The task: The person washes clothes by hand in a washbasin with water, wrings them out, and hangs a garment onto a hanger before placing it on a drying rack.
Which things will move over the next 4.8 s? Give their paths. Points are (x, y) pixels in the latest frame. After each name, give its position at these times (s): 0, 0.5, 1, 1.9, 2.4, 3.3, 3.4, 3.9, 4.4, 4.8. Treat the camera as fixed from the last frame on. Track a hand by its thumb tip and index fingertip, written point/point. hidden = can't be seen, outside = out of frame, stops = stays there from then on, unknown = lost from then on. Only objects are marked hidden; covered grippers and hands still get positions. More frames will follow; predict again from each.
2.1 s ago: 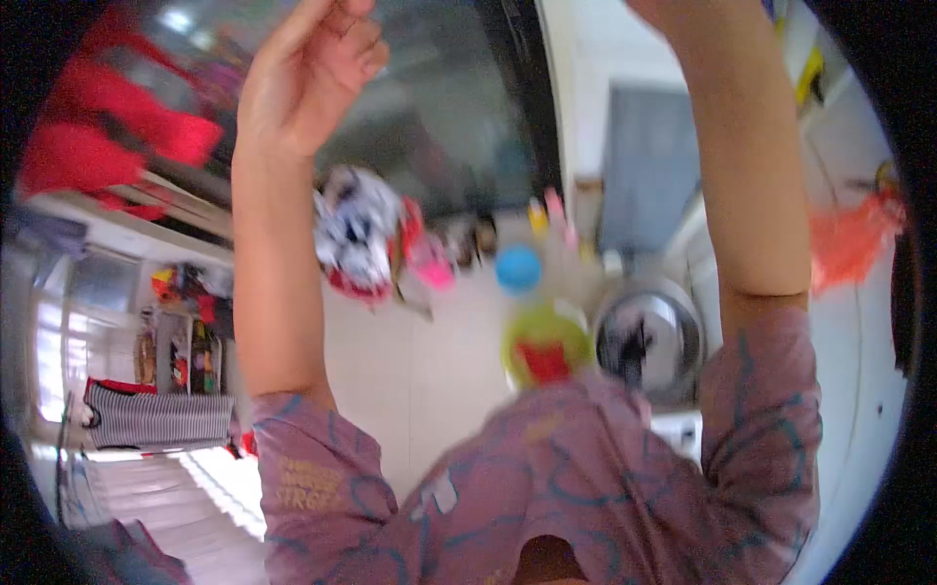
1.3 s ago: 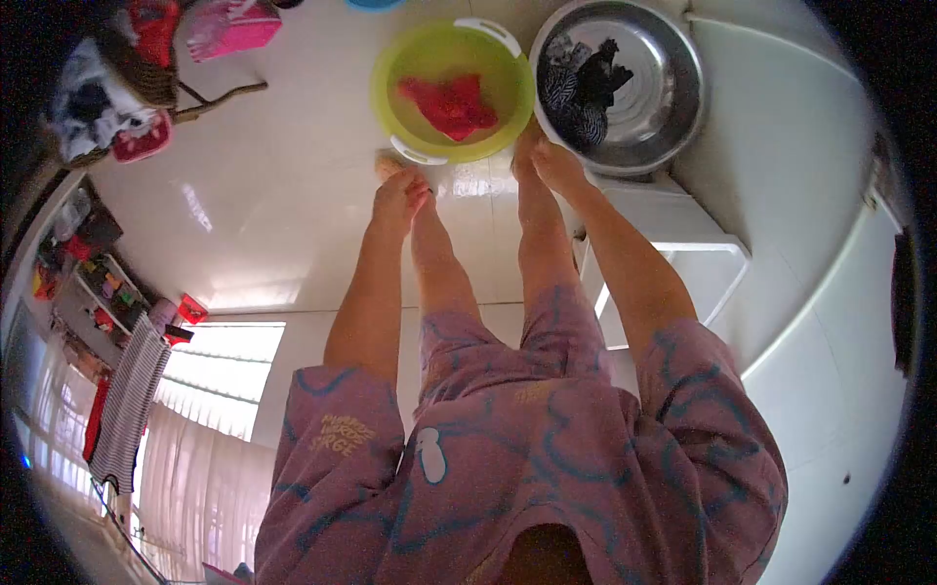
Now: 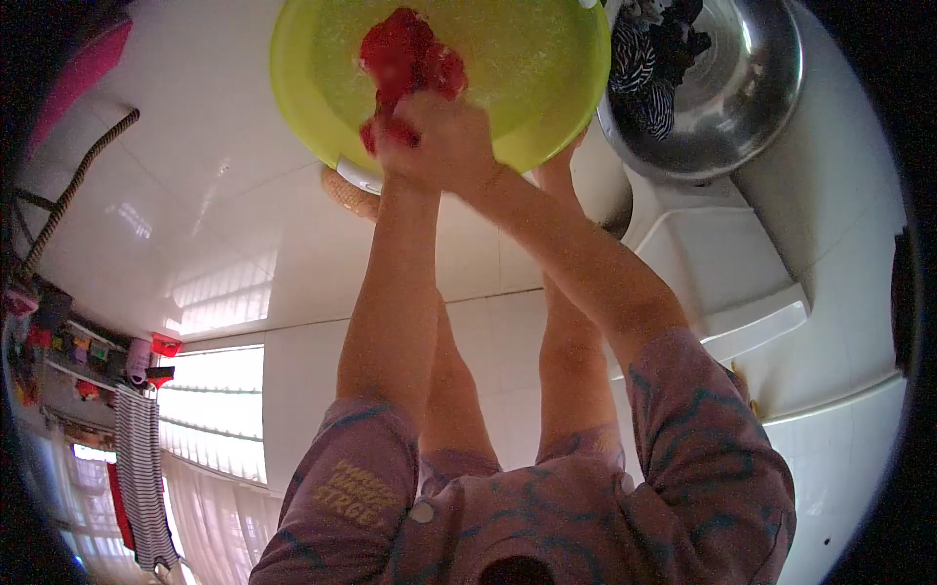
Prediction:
red underwear: (408, 70) (402, 57) (389, 87) (439, 119) (445, 102) (450, 119) (449, 126) (478, 191) (593, 479) outside
left hand: (383, 74)/(411, 50) (372, 63)/(409, 52) (366, 70)/(395, 55) (409, 105)/(429, 92) (389, 83)/(417, 68) (430, 84)/(430, 87) (427, 86)/(422, 81) (435, 135)/(427, 110) (617, 546)/(634, 535) outside
right hand: (389, 138)/(407, 124) (436, 61)/(447, 22) (378, 141)/(405, 122) (439, 211)/(442, 191) (438, 63)/(448, 60) (457, 72)/(446, 74) (455, 81)/(457, 64) (509, 154)/(516, 94) (651, 340)/(566, 273) outside

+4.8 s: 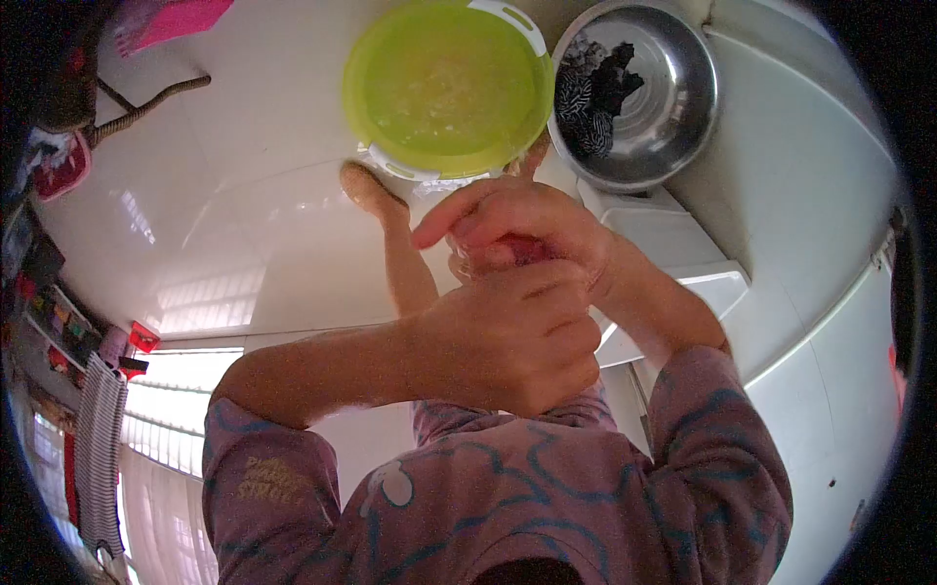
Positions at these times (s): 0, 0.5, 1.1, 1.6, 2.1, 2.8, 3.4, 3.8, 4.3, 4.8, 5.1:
red underwear: (529, 253) (517, 341) (469, 396) (577, 564) outside outside outside outside outside hidden hidden
left hand: (533, 382)/(563, 358) (583, 408)/(593, 386) (371, 330)/(385, 334) outside outside outside (706, 580)/(710, 578) (782, 460)/(782, 457) outside unknown
right hand: (478, 234)/(437, 244) (484, 353)/(482, 360) (559, 356)/(498, 231) (653, 462)/(606, 360) unknown

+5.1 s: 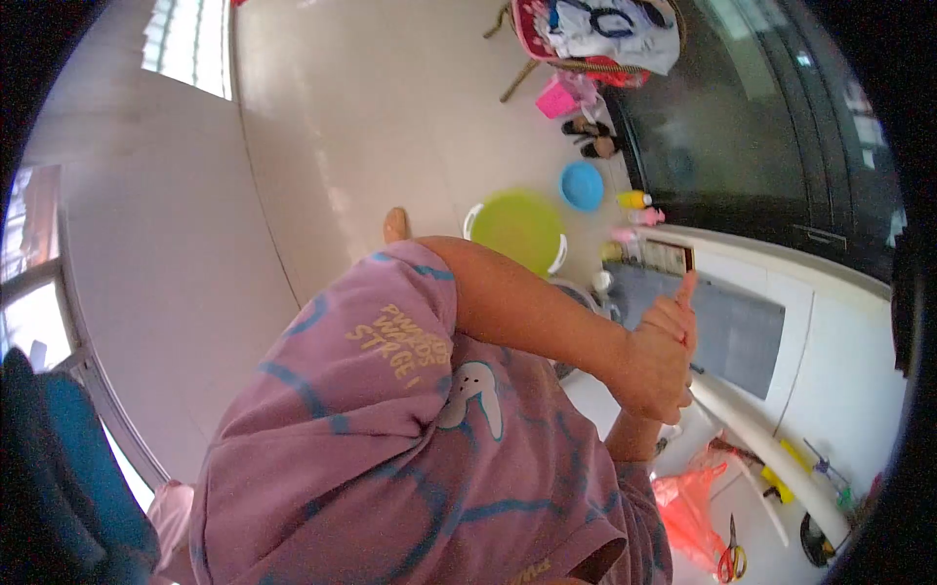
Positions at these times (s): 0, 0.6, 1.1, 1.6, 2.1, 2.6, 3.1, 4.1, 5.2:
red underwear: (684, 344) (637, 324) (577, 182) (471, 30) outside outside hidden hidden hidden
left hand: (674, 402)/(672, 387) (619, 375)/(618, 371) (599, 321)/(600, 316) (456, 107)/(464, 102) outside outside unknown
right hand: (691, 308)/(687, 288) (618, 288)/(604, 293) (590, 218)/(582, 227) outside outside outside unknown

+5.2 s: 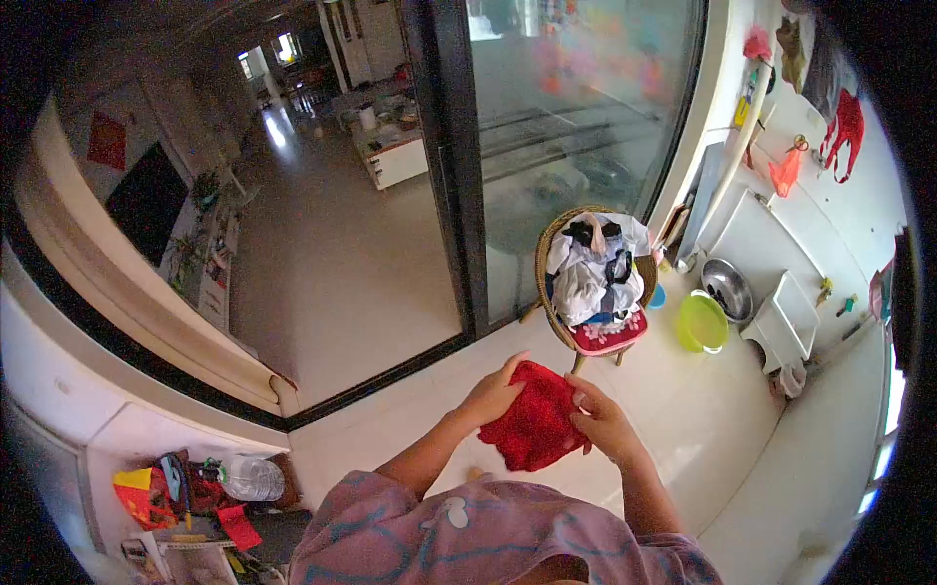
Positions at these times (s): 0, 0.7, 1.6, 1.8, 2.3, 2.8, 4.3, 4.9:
red underwear: (534, 417) (582, 451) (663, 441) (681, 466) (712, 508) (710, 475) (671, 568) (673, 553)
left hand: (523, 385)/(524, 358) (577, 416)/(610, 402) (637, 386)/(652, 381) (662, 421)/(673, 417) (677, 476)/(688, 492) (740, 450)/(747, 468) outside (766, 499)/(768, 501)
right hand: (580, 416)/(572, 377) (615, 449)/(635, 423) (737, 470)/(728, 420) (759, 506)/(761, 459) (772, 562)/(792, 527) (690, 523)/(715, 523) outside outside

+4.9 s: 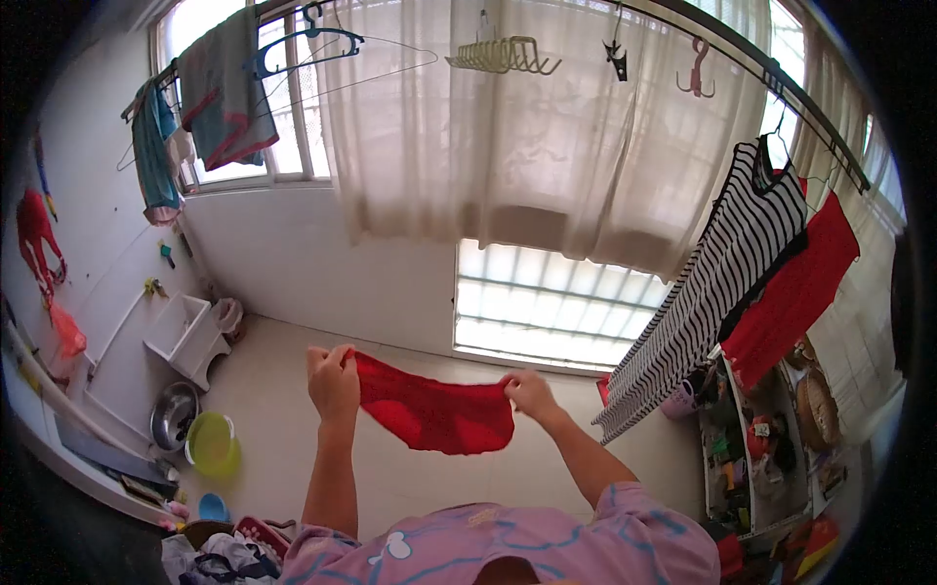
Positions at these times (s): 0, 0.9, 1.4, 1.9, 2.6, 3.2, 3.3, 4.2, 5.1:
red underwear: (436, 411) (337, 467) (322, 455) (325, 461) (292, 401) (405, 414) (424, 406) (404, 386) (383, 380)
thin wire clothes hanger: (351, 66) (351, 66) (343, 65) (360, 88) (371, 430) (481, 412) (502, 394) (382, 323) (368, 323)
left hand: (348, 355)/(348, 349) (324, 426)/(326, 427) (292, 440)/(294, 441) (306, 430)/(307, 428) (284, 379)/(291, 366) (385, 355)/(385, 343) (405, 340)/(404, 331) (290, 307)/(290, 301) (278, 313)/(280, 308)
right hand: (511, 383)/(507, 379) (332, 229)/(328, 220) (324, 35)/(329, 39) (338, 88)/(330, 92) (372, 411)/(366, 428) (524, 386)/(495, 416) (561, 359)/(516, 394) (513, 393)/(508, 382) (496, 382)/(496, 373)

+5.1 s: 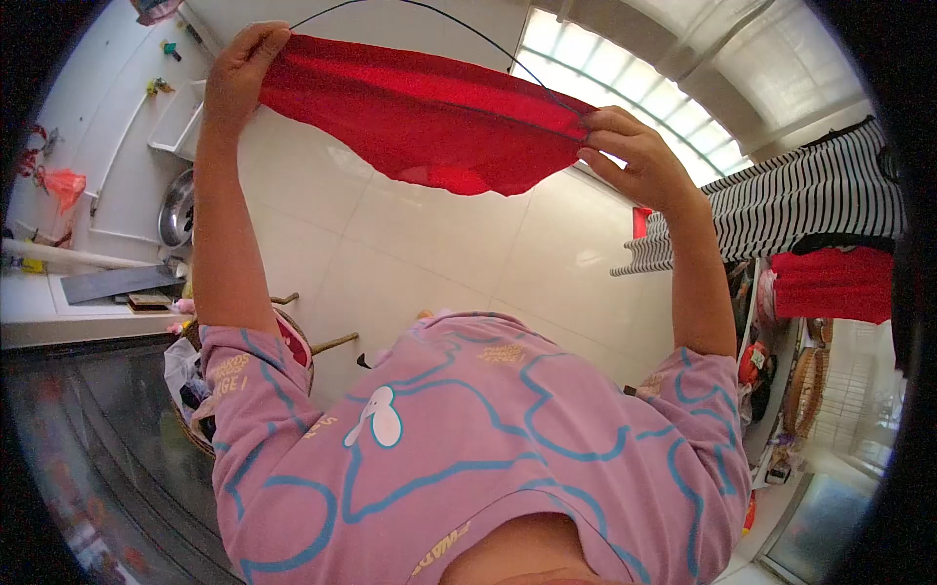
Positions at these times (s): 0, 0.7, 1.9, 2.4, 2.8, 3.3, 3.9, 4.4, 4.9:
red underwear: (427, 117) (449, 138) (492, 180) (523, 159) (511, 115) (493, 154) (524, 138) (523, 157) (471, 156)
thin wire clothes hanger: (417, 44) (443, 71) (509, 159) (552, 121) (539, 69) (514, 97) (525, 86) (544, 103) (495, 93)
left hand: (284, 34)/(289, 30) (332, 64)/(335, 65) (428, 130)/(423, 128) (483, 76)/(488, 70) (441, 27)/(451, 23) (403, 67)/(408, 64) (401, 46)/(406, 45) (436, 64)/(442, 62) (369, 70)/(383, 70)
right hand: (583, 156)/(584, 146) (557, 132)/(558, 103) (520, 137)/(509, 137) (591, 106)/(589, 87) (615, 172)/(612, 160) (621, 172)/(620, 161) (650, 196)/(653, 188) (649, 191)/(648, 177) (627, 162)/(625, 148)

